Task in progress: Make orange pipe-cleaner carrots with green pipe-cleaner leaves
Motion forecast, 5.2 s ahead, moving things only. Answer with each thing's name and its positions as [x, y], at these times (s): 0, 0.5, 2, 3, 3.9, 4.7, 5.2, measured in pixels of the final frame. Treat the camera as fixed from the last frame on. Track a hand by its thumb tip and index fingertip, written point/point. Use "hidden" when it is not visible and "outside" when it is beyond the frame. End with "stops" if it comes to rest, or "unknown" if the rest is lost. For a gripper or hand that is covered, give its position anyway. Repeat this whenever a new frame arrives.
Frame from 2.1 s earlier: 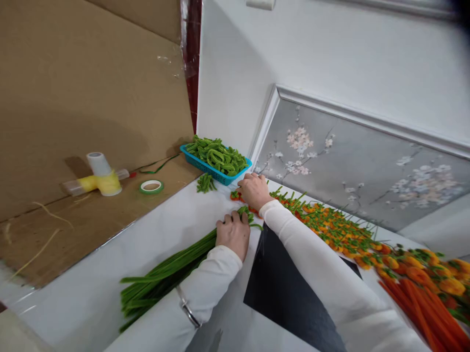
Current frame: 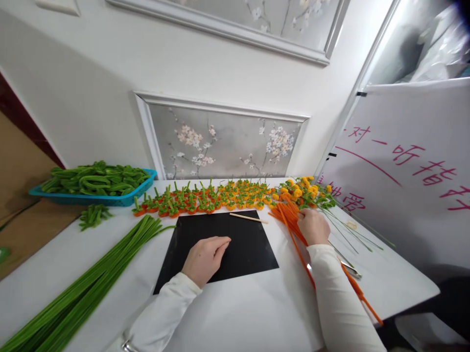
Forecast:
orange pipe cleaner: [323, 238] [345, 236] [272, 259] [269, 260] [270, 250] [271, 257] [268, 249]
orange pipe cleaner: hidden hidden [192, 294] [184, 305] [183, 294] [189, 286] [185, 298]
left hand: [226, 243]/[233, 241] [228, 237]/[231, 235] [213, 229]/[215, 235] [219, 235]/[221, 246] [221, 233]/[217, 246] [224, 239]/[222, 251] [222, 239]/[225, 246]
right hand: [302, 215]/[299, 217] [303, 201]/[301, 201] [232, 236]/[223, 232] [229, 241]/[214, 244] [230, 238]/[213, 233] [230, 246]/[214, 230] [231, 237]/[219, 233]

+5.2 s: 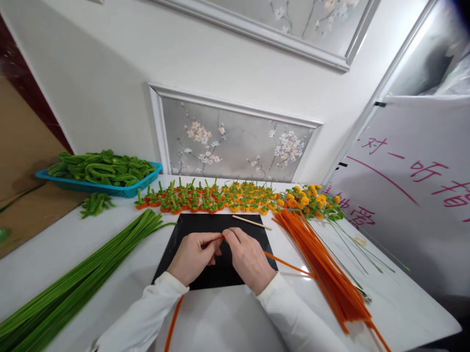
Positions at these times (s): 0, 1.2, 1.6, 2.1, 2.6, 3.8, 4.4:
orange pipe cleaner: [272, 257] [274, 256] [294, 278] [300, 240] [294, 266] [274, 255] [228, 251]
orange pipe cleaner: [180, 301] [223, 244] [220, 244] [178, 312] [224, 255] [219, 256] [224, 251]
left hand: [224, 241]/[227, 248] [222, 243]/[226, 250] [226, 244]/[228, 241] [228, 251]/[224, 259] [219, 252]/[224, 255] [220, 251]/[214, 262] [218, 249]/[220, 255]
right hand: [233, 240]/[222, 234] [233, 240]/[233, 251] [233, 240]/[236, 255] [233, 244]/[231, 248] [227, 247]/[235, 264] [232, 252]/[232, 262] [228, 248]/[235, 261]

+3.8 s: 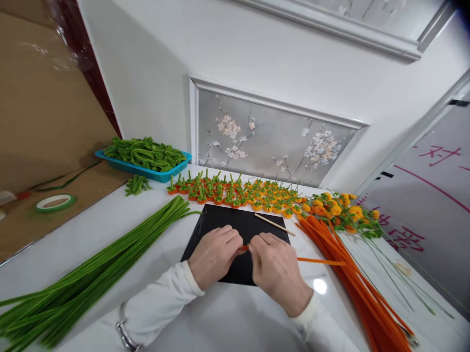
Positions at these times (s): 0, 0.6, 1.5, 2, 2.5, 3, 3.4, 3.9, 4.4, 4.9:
orange pipe cleaner: [303, 260] [252, 245] [333, 295] [417, 258] [371, 271] [398, 294] [347, 268] [372, 288] [413, 322] [447, 348]
orange pipe cleaner: [242, 248] [248, 244] [261, 230] [268, 224] [258, 234] [253, 222] [268, 231] [267, 232] [239, 258] [251, 219]
thin wooden stick: [275, 224] [275, 224] [275, 224] [275, 224] [275, 224] [275, 224] [275, 224] [275, 224] [258, 231] [241, 237]
left hand: [244, 244]/[238, 254] [243, 241]/[243, 247] [242, 246]/[242, 255] [231, 231]/[232, 237] [233, 233]/[235, 239] [233, 234]/[233, 230] [227, 245]/[230, 242] [224, 246]/[229, 246] [224, 258]/[243, 240] [234, 240]/[237, 243]
right hand: [256, 247]/[255, 257] [253, 243]/[259, 257] [252, 252]/[249, 264] [318, 223]/[310, 224] [274, 230]/[270, 220] [262, 225]/[257, 220] [279, 236]/[276, 230] [276, 233]/[272, 234] [246, 247]/[239, 246] [260, 219]/[250, 218]

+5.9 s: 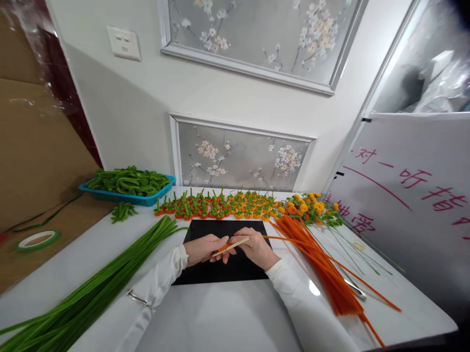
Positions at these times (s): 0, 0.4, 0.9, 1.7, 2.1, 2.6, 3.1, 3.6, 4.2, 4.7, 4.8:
orange pipe cleaner: [356, 277] [353, 279] [347, 265] [337, 257] [334, 258] [318, 246] [315, 243] [309, 244] [321, 245] [303, 244] [303, 244]
thin wooden stick: [231, 247] [237, 242] [237, 231] [234, 231] [236, 238] [239, 247] [240, 230] [244, 240] [248, 251] [239, 233] [239, 234]
left hand: [232, 237]/[235, 258] [234, 245]/[232, 256] [234, 238]/[228, 246] [229, 238]/[227, 239] [225, 238]/[225, 242] [230, 243]/[229, 248] [228, 237]/[233, 236] [226, 240]/[228, 243] [232, 245]/[234, 249] [224, 237]/[232, 239] [224, 238]/[231, 241]
right hand: [236, 240]/[227, 243] [238, 240]/[228, 240] [234, 242]/[230, 251] [236, 238]/[232, 239] [231, 239]/[225, 241] [236, 235]/[233, 237] [237, 246]/[237, 252] [233, 244]/[233, 246] [244, 233]/[243, 238] [236, 252]/[242, 262] [235, 252]/[239, 262]

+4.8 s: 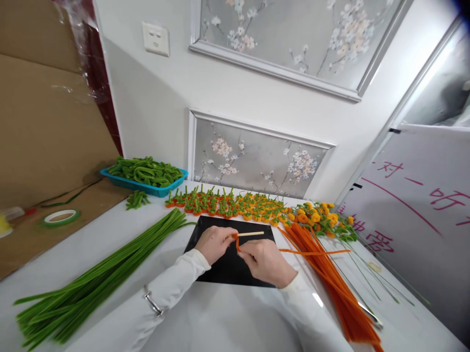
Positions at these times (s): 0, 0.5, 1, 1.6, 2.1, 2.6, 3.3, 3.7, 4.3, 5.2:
thin wooden stick: [248, 234] [253, 252] [252, 237] [249, 246] [256, 242] [247, 228] [247, 232] [242, 229] [247, 237] [253, 250]
left hand: [232, 236]/[238, 239] [240, 246]/[243, 249] [238, 238]/[246, 236] [238, 242]/[243, 244] [241, 240]/[246, 239] [238, 235]/[242, 230] [238, 238]/[239, 242] [232, 237]/[236, 241] [242, 246]/[249, 248] [239, 244]/[244, 251]
right hand: [242, 252]/[246, 262] [253, 234]/[251, 236] [249, 251]/[247, 261] [251, 237]/[244, 239] [250, 243]/[251, 254] [245, 246]/[240, 241] [242, 243]/[238, 232] [246, 243]/[241, 247] [248, 243]/[244, 242] [250, 234]/[246, 238]

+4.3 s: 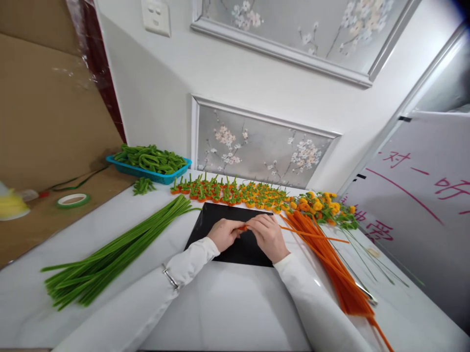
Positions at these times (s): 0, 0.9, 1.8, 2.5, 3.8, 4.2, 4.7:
orange pipe cleaner: [308, 234] [313, 229] [305, 227] [298, 229] [293, 228] [296, 226] [302, 232]
orange pipe cleaner: [242, 229] [244, 226] [242, 216] [241, 217] [235, 209] [237, 214] [245, 223]
thin wooden stick: [248, 221] [255, 232] [254, 214] [251, 216] [244, 207] [249, 215] [256, 226]
left hand: [244, 228]/[250, 231] [241, 227]/[246, 233] [242, 218]/[246, 221] [238, 218]/[244, 221] [233, 209]/[239, 208] [232, 214]/[240, 215] [240, 224]/[248, 228]
right hand: [250, 225]/[245, 225] [251, 217]/[248, 221] [250, 216]/[244, 219] [249, 227]/[250, 231] [245, 222]/[243, 225] [244, 214]/[241, 214] [252, 216]/[252, 223]

